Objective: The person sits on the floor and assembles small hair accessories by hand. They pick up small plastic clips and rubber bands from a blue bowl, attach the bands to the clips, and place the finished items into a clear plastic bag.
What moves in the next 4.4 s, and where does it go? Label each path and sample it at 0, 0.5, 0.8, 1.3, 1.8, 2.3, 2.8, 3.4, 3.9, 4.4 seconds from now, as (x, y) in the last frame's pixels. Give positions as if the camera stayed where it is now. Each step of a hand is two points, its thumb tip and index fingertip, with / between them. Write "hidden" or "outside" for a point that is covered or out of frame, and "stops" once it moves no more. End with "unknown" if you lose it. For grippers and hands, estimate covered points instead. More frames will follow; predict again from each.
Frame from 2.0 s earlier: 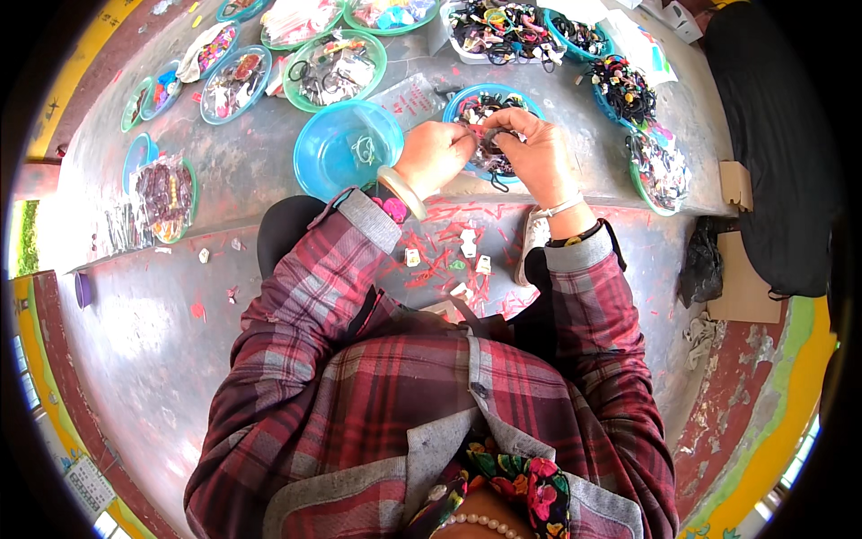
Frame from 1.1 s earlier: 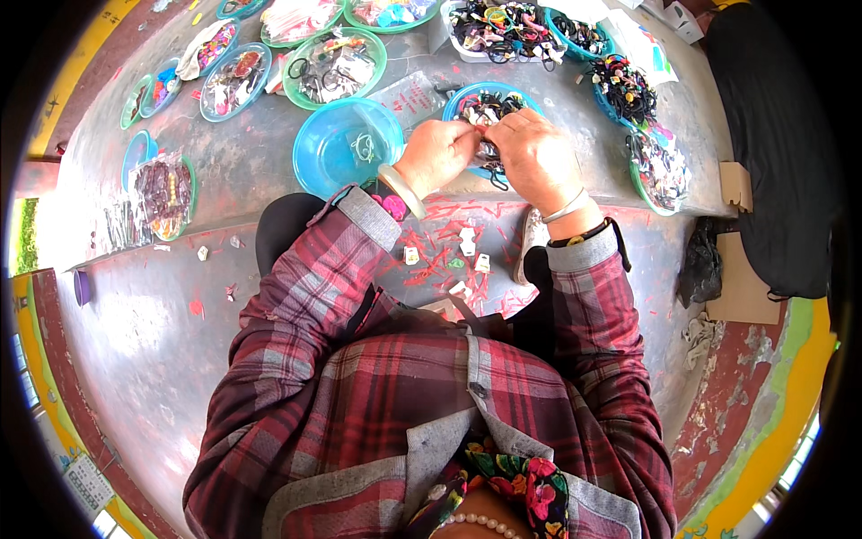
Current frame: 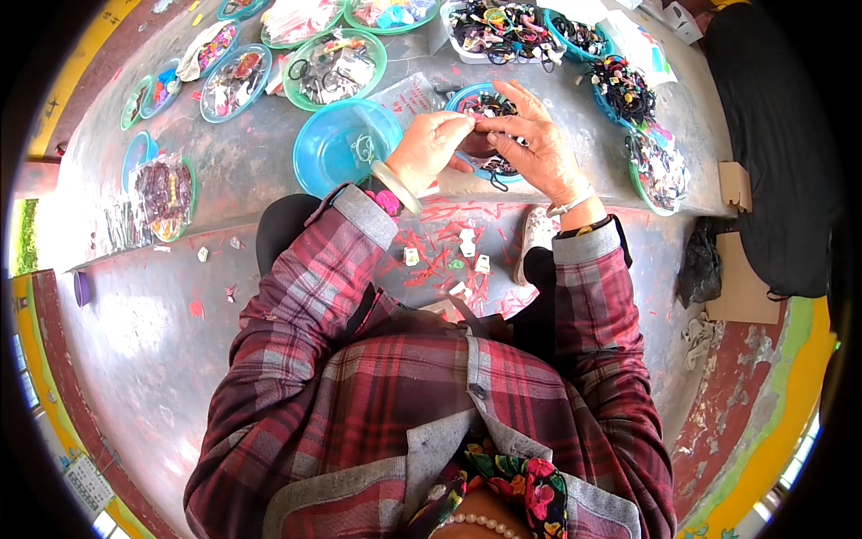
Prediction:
small clear bag with dark hair tie: (478, 139) (478, 146) (489, 149) (486, 130) (486, 135) (486, 140) (486, 152) (482, 153) (501, 141) (486, 133)
left hand: (470, 122)/(484, 127) (476, 130)/(487, 141) (487, 134)/(498, 134) (475, 127)/(478, 118) (481, 138)/(481, 129) (492, 145)/(496, 132) (488, 146)/(492, 143) (474, 161)/(475, 152) (485, 132)/(491, 127) (470, 111)/(482, 120)
right hand: (496, 139)/(484, 124) (489, 159)/(477, 151) (501, 139)/(495, 130) (512, 113)/(508, 115) (506, 120)/(509, 123) (506, 132)/(504, 134) (503, 139)/(502, 141) (498, 150)/(497, 150) (531, 121)/(524, 130) (518, 113)/(504, 112)

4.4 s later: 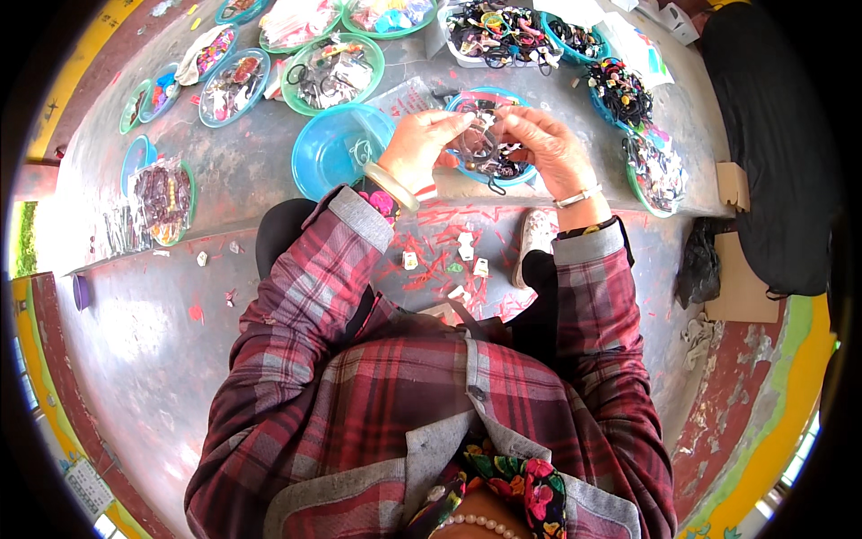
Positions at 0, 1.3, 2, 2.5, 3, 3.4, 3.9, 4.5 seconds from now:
small clear bag with dark hair tie: (483, 137) (510, 122) (509, 122) (486, 133) (486, 138) (483, 139) (472, 156) (470, 161)
left hand: (467, 115)/(479, 125) (478, 126)/(480, 131) (452, 112)/(459, 117) (468, 113)/(479, 112) (462, 110)/(478, 111) (457, 112)/(470, 114) (474, 136)/(487, 128) (469, 152)/(477, 149)
right hand: (515, 117)/(501, 116) (548, 103)/(542, 106) (548, 103)/(540, 107) (498, 118)/(490, 119) (501, 115)/(495, 122) (503, 116)/(497, 122) (484, 133)/(480, 124) (480, 147)/(484, 147)

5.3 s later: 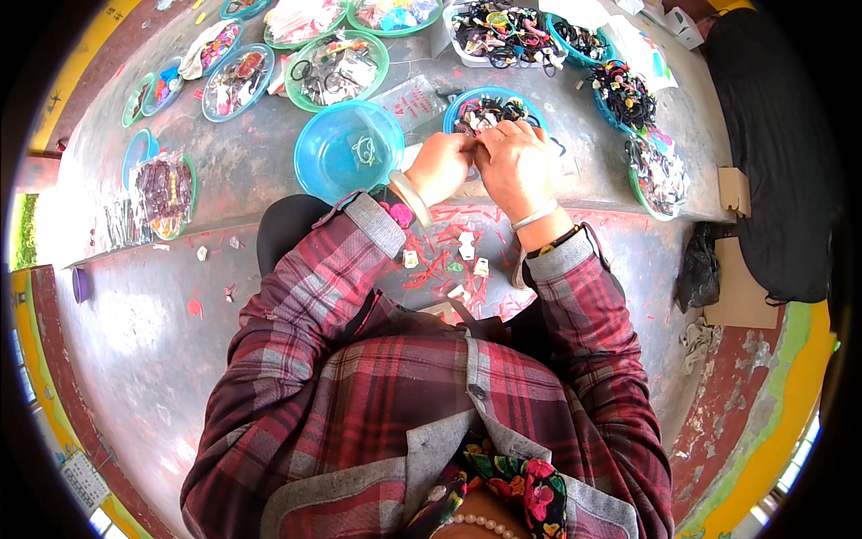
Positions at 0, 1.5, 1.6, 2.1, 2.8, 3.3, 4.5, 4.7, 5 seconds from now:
small clear bag with dark hair tie: (473, 162) (469, 165) (471, 165) (477, 156) (443, 128) (436, 132) (443, 135) (445, 138) (469, 142)
red peel-off strip: hidden hidden hidden (488, 133) (514, 133) (437, 246) hidden hidden hidden
left hand: (474, 153)/(481, 150) (477, 150)/(492, 148) (478, 152)/(490, 151) (479, 143)/(491, 139) (426, 100)/(441, 102) (426, 99)/(440, 99) (436, 102)/(450, 104) (432, 104)/(446, 105) (448, 113)/(463, 114)
right hand: (486, 146)/(486, 140) (484, 148)/(488, 146) (485, 145)/(490, 145) (496, 135)/(495, 134) (526, 132)/(524, 127) (460, 247)/(445, 245) (464, 239)/(457, 230) (477, 191)/(473, 189) (496, 140)/(498, 126)

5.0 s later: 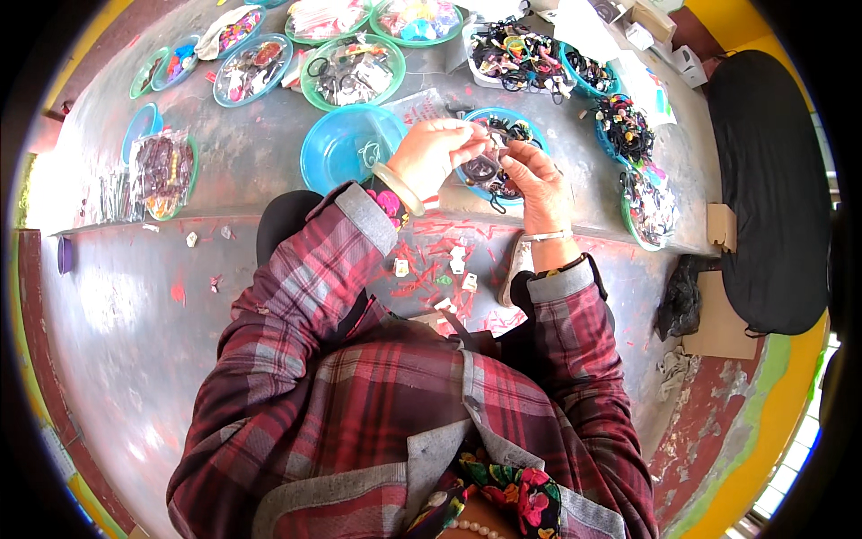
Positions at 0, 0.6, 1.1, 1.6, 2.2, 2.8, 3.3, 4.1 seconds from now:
small clear bag with dark hair tie: (481, 159) (496, 175) (497, 178) (497, 181) (492, 169) (500, 175) (502, 177) (452, 147)
left hand: (465, 129)/(478, 131) (492, 150)/(499, 150) (486, 147)/(496, 155) (474, 141)/(497, 151) (486, 146)/(492, 151) (491, 148)/(501, 155) (498, 167)/(501, 166) (436, 129)/(438, 136)
right hand: (507, 159)/(509, 146) (516, 157)/(513, 155) (512, 161)/(510, 150) (516, 166)/(509, 160) (531, 152)/(522, 138) (518, 158)/(513, 153) (511, 164)/(510, 159) (532, 154)/(524, 149)

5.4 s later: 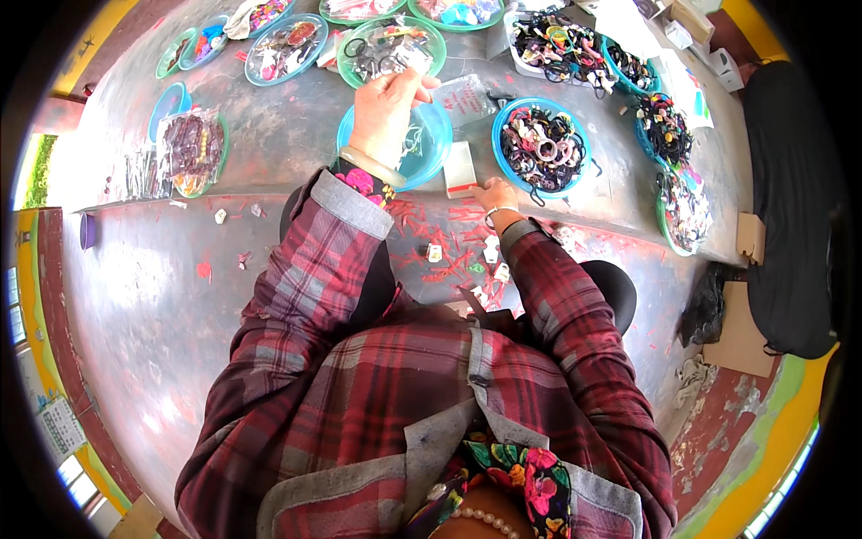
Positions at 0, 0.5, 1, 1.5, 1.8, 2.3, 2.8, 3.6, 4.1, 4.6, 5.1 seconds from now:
small clear bag with dark hair tie: (415, 67) (415, 88) (431, 119) (387, 152) stops
stack of clear bags with red strips: (459, 170) (455, 164) (475, 187) (486, 183) (478, 180) (486, 205) (679, 281) (547, 196) (550, 194) (533, 194) (527, 188)
left hand: (416, 69)/(421, 94) (413, 73)/(415, 97) (434, 91)/(436, 113) (453, 174)/(450, 184) (455, 188)/(443, 198) (474, 178)/(480, 175) (535, 183)/(543, 171) (506, 173)/(514, 168) (512, 176)/(523, 170) (511, 180)/(518, 177) (512, 176)/(518, 176)
right hand: (473, 189)/(487, 187) (471, 186)/(479, 184) (490, 187)/(493, 192) (479, 189)/(482, 194) (473, 192)/(476, 202) (489, 203)/(492, 199) (540, 161)/(547, 133) (527, 158)/(527, 132) (529, 161)/(531, 151) (525, 159)/(525, 154) (523, 171)/(516, 147)

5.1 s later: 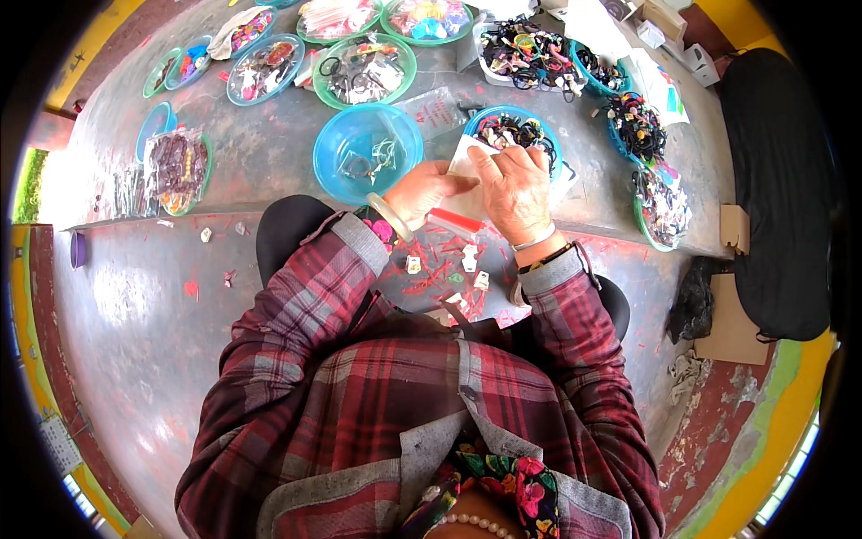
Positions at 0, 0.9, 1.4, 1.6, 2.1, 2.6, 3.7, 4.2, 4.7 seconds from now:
stack of clear bags with red strips: (467, 182) (467, 185) (466, 192) (473, 207) (463, 233) (434, 201) (450, 191) stops
empty clear bag with red strip: hidden hidden hidden hidden (480, 211) (527, 170) (467, 136) (481, 154) (491, 143)
left hand: (475, 180)/(483, 181) (474, 185)/(484, 181) (481, 194)/(489, 187) (479, 221)/(491, 203) (469, 241)/(492, 213) (433, 206)/(433, 197) (462, 150)/(476, 153) (468, 153)/(475, 165) (465, 142)/(476, 159)
right hand: (485, 175)/(477, 152) (489, 163)/(487, 154) (485, 181)/(485, 173) (490, 196)/(490, 192) (508, 192)/(499, 189) (553, 164)/(550, 159) (511, 156)/(501, 152) (499, 172)/(489, 175) (504, 164)/(496, 167)

